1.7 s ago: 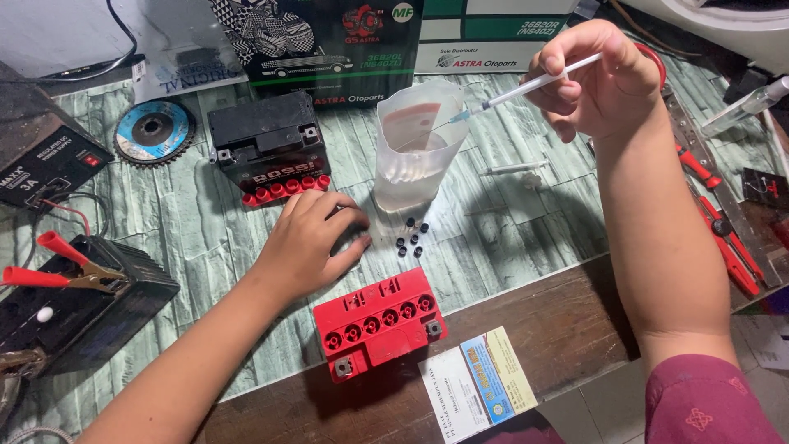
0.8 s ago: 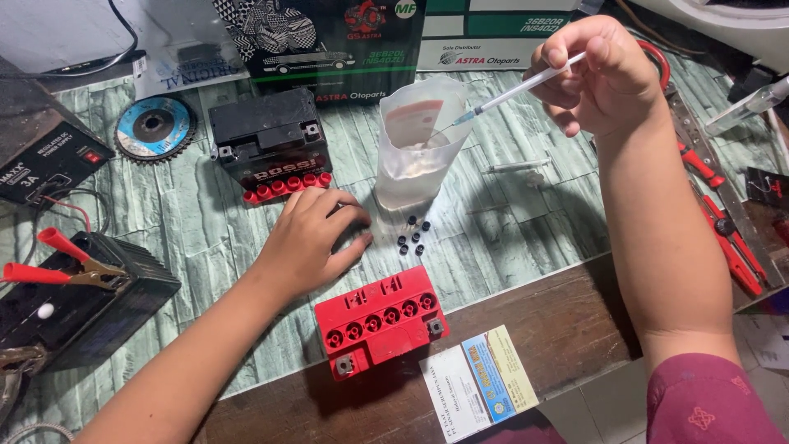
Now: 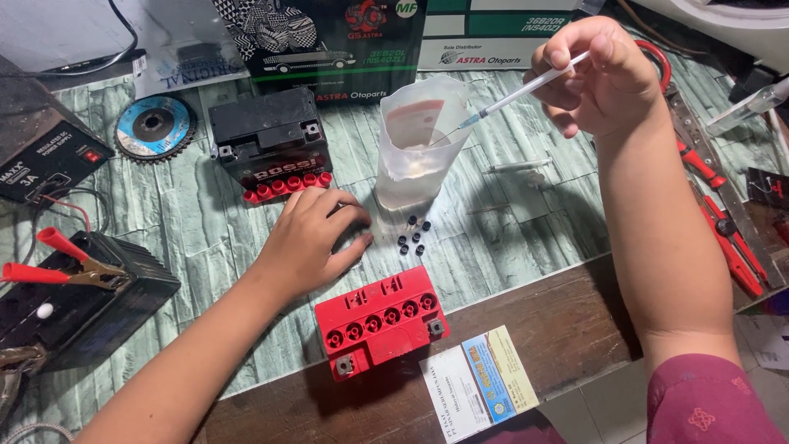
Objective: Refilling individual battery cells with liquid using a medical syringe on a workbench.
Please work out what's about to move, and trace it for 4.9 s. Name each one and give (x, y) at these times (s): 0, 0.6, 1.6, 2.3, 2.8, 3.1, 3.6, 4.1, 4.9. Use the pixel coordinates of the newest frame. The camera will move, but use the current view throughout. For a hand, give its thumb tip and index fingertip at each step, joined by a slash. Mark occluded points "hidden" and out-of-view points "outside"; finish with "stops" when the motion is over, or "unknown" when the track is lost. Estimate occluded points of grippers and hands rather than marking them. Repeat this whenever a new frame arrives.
right hand: (595, 43)/(557, 70) (597, 43)/(558, 71) (592, 45)/(555, 72) (591, 47)/(555, 73) (592, 45)/(556, 71) (604, 43)/(562, 66) (619, 33)/(569, 63) (608, 36)/(570, 62) (608, 31)/(568, 59)

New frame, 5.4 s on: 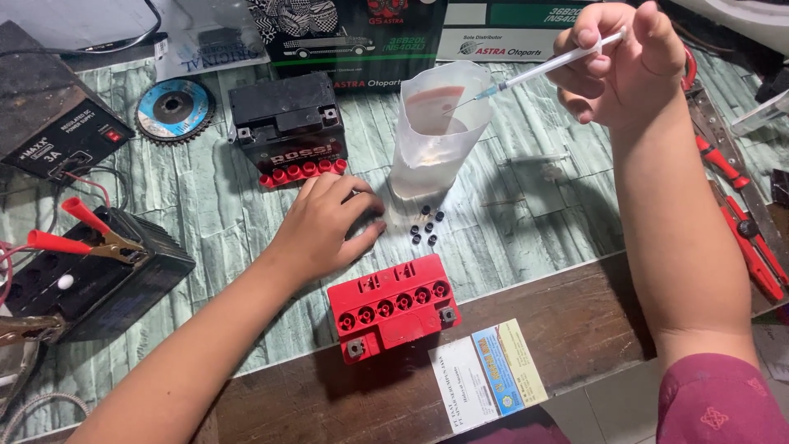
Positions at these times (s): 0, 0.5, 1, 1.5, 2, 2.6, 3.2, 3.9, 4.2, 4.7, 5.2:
thin syringe with blue needle hub: (549, 65) (544, 67) (541, 68) (545, 67) (542, 68) (541, 69) (547, 65) (571, 214) (524, 237) (503, 240) (484, 264)
left hand: (381, 227)/(376, 212) (382, 226)/(375, 212) (381, 226)/(376, 211) (381, 227)/(376, 211) (382, 228)/(376, 212) (382, 228)/(376, 211) (382, 228)/(376, 211) (383, 226)/(376, 213) (380, 215)/(380, 211) (427, 252)/(440, 249) (453, 294)/(463, 273)
right hand: (646, 10)/(587, 47) (623, 25)/(582, 48) (618, 24)/(577, 51) (632, 14)/(579, 50) (634, 12)/(577, 50) (625, 14)/(574, 53) (633, 19)/(583, 48) (670, 162)/(613, 199) (560, 236)/(539, 210) (536, 229)/(519, 208) (494, 259)/(495, 239)

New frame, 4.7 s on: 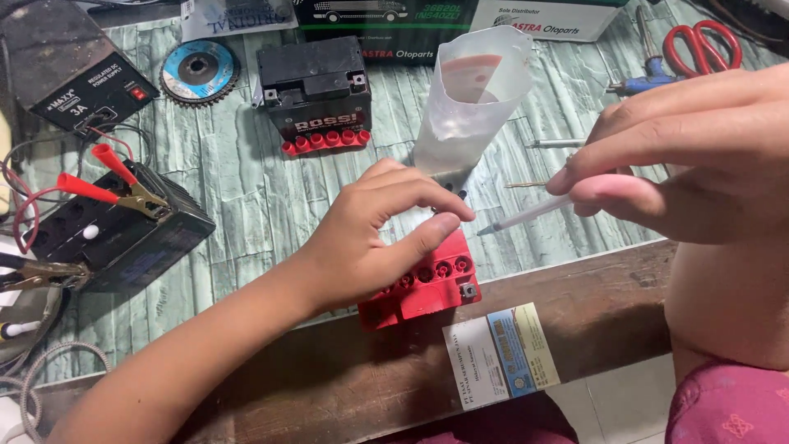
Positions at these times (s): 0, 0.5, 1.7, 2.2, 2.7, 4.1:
thin syringe with blue needle hub: (538, 211) (513, 236) (484, 246) (479, 256) (483, 258) (488, 257)
left hand: (454, 222)/(467, 220) (476, 267)/(489, 247) (468, 265)/(450, 259) (468, 268)/(466, 257) (475, 267)/(478, 261) (472, 266)/(471, 260)
right hand: (576, 199)/(557, 178) (530, 227)/(530, 209) (469, 258)/(464, 235) (497, 262)/(492, 248) (506, 269)/(503, 247) (510, 259)/(508, 234)

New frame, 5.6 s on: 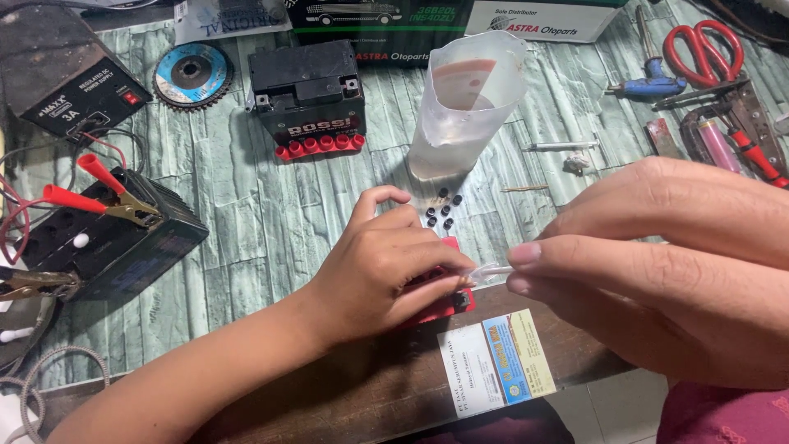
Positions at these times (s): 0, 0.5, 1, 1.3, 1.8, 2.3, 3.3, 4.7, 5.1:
thin syringe with blue needle hub: (488, 273) (492, 275) (499, 265) (493, 248) (500, 260) (510, 282) (605, 18) (585, 22) (583, 21)
left hand: (466, 279)/(466, 271) (469, 278)/(468, 272) (468, 279)/(471, 270) (466, 276)/(455, 266) (472, 281)/(458, 266) (469, 285)/(466, 274) (481, 317)/(478, 245) (481, 314)/(472, 252) (481, 314)/(471, 252)

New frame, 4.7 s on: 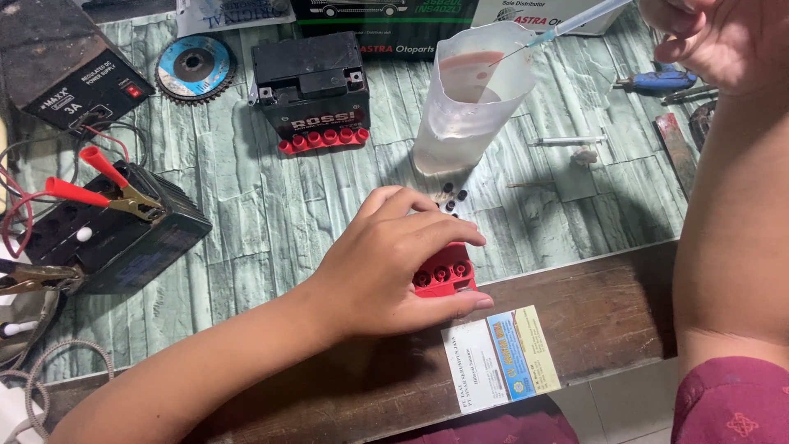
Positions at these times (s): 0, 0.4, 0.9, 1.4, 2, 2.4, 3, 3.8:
right hand: outside/(703, 8) outside/(696, 9) outside/(699, 7) outside/(700, 3) outside/(691, 10) outside/(690, 6) outside/(693, 2) outside

